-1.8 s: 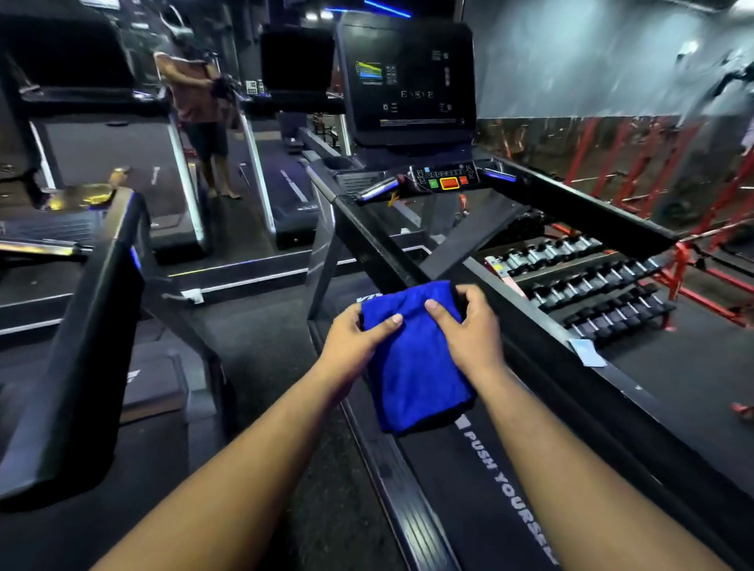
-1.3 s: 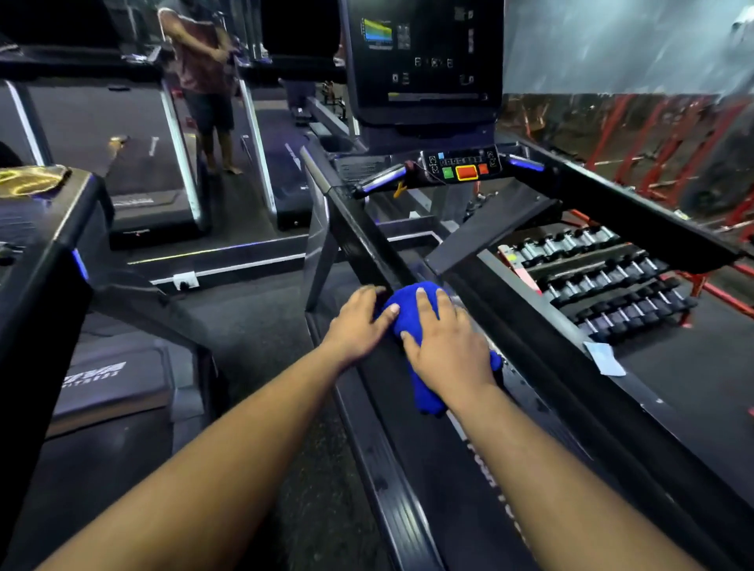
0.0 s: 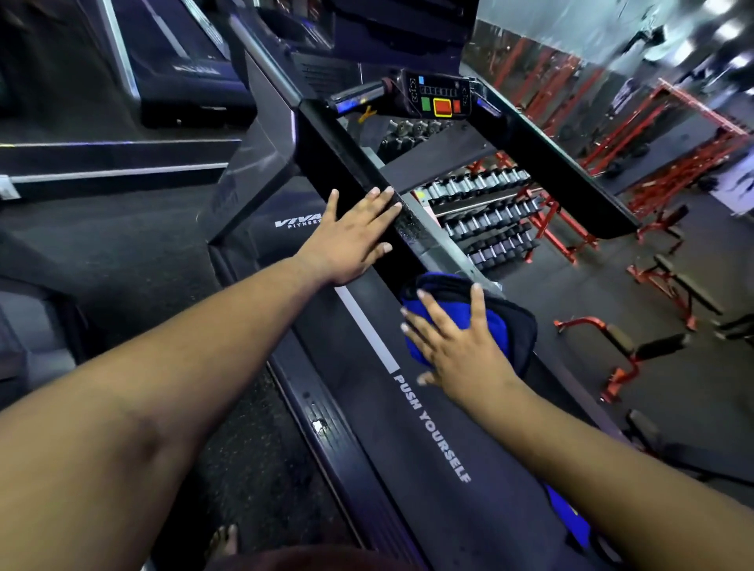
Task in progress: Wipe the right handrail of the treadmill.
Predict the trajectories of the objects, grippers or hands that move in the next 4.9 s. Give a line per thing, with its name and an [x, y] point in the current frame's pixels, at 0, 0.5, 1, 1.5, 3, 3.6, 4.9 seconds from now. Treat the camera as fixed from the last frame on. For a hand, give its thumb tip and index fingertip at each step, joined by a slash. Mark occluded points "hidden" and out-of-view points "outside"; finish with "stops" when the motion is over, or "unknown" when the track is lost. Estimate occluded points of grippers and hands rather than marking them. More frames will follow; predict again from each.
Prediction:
blue cleaning cloth: [469, 326] [451, 308] [441, 290] [409, 252] [382, 197] [357, 176] [338, 152]
left hand: [385, 244]/[393, 202] [377, 231]/[385, 192] [380, 220]/[385, 182] [344, 194]/[354, 160] [353, 155]/[385, 150] [292, 99]/[342, 109] [266, 60]/[335, 67]
right hand: [423, 363]/[407, 317] [429, 309]/[439, 256] [424, 302]/[448, 247] [381, 251]/[396, 195] [358, 184]/[393, 177] [361, 160]/[390, 167] [355, 131]/[377, 146]

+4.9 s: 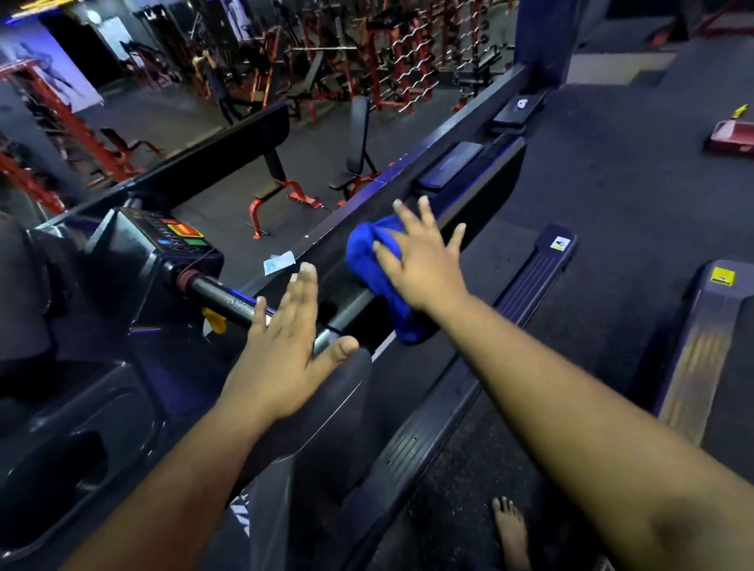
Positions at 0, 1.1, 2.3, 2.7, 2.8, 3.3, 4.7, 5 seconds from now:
blue cleaning cloth: [389, 273] [446, 251] [437, 216] [451, 202] [468, 185] [488, 163] [472, 192] [403, 270]
left hand: [352, 340]/[306, 265] [418, 292]/[392, 226] [419, 284]/[383, 220] [460, 238]/[424, 183] [469, 237]/[435, 184] [471, 244]/[437, 189] [443, 268]/[398, 207] [384, 337]/[337, 258]
right hand: [379, 243]/[376, 230] [432, 254]/[460, 249] [429, 185]/[434, 173] [452, 170]/[452, 158] [462, 153]/[466, 148] [490, 141]/[500, 127] [461, 177]/[468, 151] [395, 252]/[389, 216]

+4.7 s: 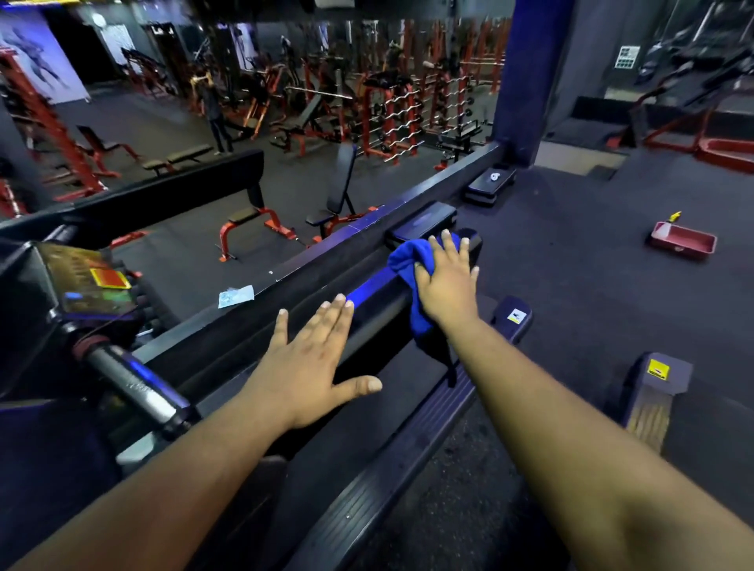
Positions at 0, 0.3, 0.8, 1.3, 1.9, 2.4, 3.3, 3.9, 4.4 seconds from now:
blue cleaning cloth: [424, 286] [337, 370] [260, 434] [158, 510] outside outside outside outside outside
left hand: [374, 384]/[340, 302] [287, 477]/[259, 358] outside/[87, 458] outside outside outside outside outside outside
right hand: [415, 270]/[425, 244] [329, 352]/[331, 307] [240, 404]/[254, 352] [93, 504]/[146, 407] outside outside outside outside outside

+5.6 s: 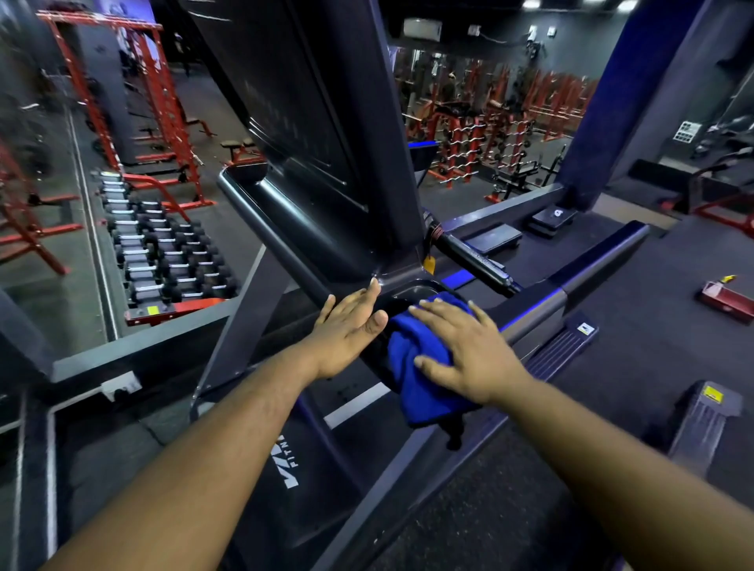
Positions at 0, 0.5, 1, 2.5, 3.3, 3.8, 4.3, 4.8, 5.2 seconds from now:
blue cleaning cloth: [430, 363] [423, 323] [419, 342] [414, 365] [518, 290] [507, 290] [488, 276] [475, 263] [466, 262]
left hand: [383, 313]/[377, 280] [383, 312]/[376, 278] [390, 307]/[374, 276] [399, 314]/[375, 276] [528, 315]/[476, 269] [526, 317]/[475, 270] [520, 314]/[469, 268] stops
right hand: [422, 345]/[418, 299] [409, 314]/[422, 271] [404, 336]/[406, 297] [401, 356]/[409, 309] [515, 279]/[515, 262] [499, 281]/[500, 254] [492, 283]/[492, 262] [486, 283]/[469, 236] [482, 281]/[453, 256]

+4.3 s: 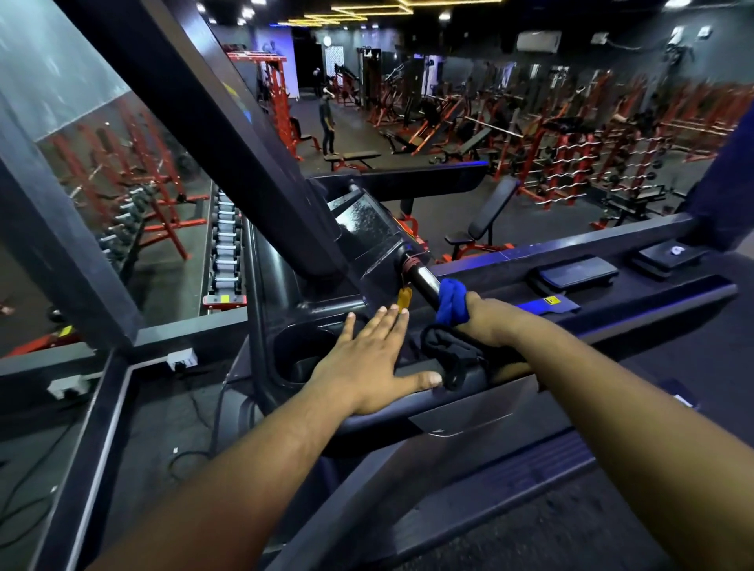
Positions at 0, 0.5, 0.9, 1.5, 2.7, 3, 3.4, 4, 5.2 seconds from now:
blue cleaning cloth: [454, 320] [440, 304] [429, 301] [427, 299] [435, 304] [440, 339] [467, 348] [611, 301] outside
left hand: [436, 376]/[405, 309] [438, 375]/[402, 307] [437, 371]/[400, 308] [434, 366]/[395, 307] [435, 366]/[392, 304] [424, 344]/[384, 281] [451, 376]/[421, 306] [630, 339]/[578, 286] outside
right hand: [451, 331]/[467, 305] [448, 329]/[439, 272] [445, 326]/[416, 292] [427, 321]/[409, 296] [449, 314]/[421, 298] [417, 360]/[410, 337] [458, 362]/[450, 339] [602, 314]/[592, 296] outside

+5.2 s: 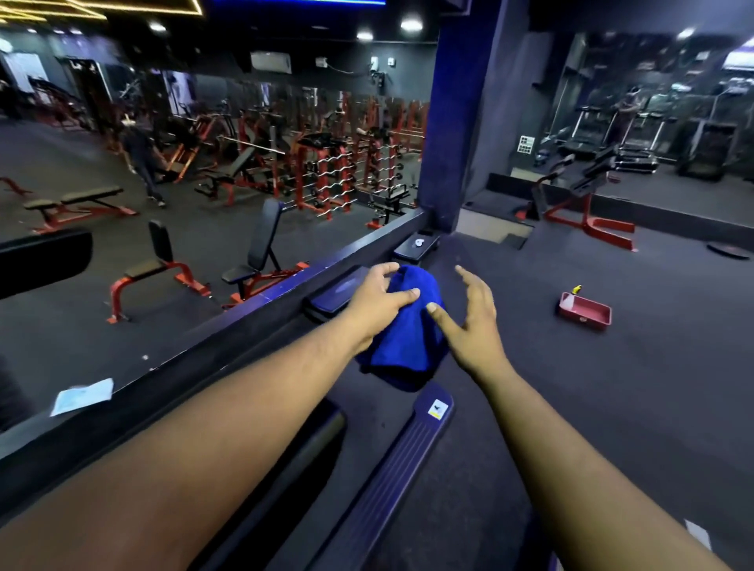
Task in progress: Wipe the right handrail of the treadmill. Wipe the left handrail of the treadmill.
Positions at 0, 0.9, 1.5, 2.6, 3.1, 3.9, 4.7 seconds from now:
blue cleaning cloth: [406, 326] [366, 241] [240, 245] [252, 413] [254, 472] [211, 490] outside
left hand: [418, 293]/[403, 273] [344, 223]/[345, 224] [216, 237]/[217, 243] [239, 484]/[239, 565] [251, 477]/[219, 548] [219, 478]/[187, 570] [37, 566]/outside
right hand: [429, 308]/[454, 272] [370, 225]/[372, 216] [232, 223]/[226, 223] [238, 392]/[229, 452] [254, 462]/[203, 512] [199, 511]/outside outside

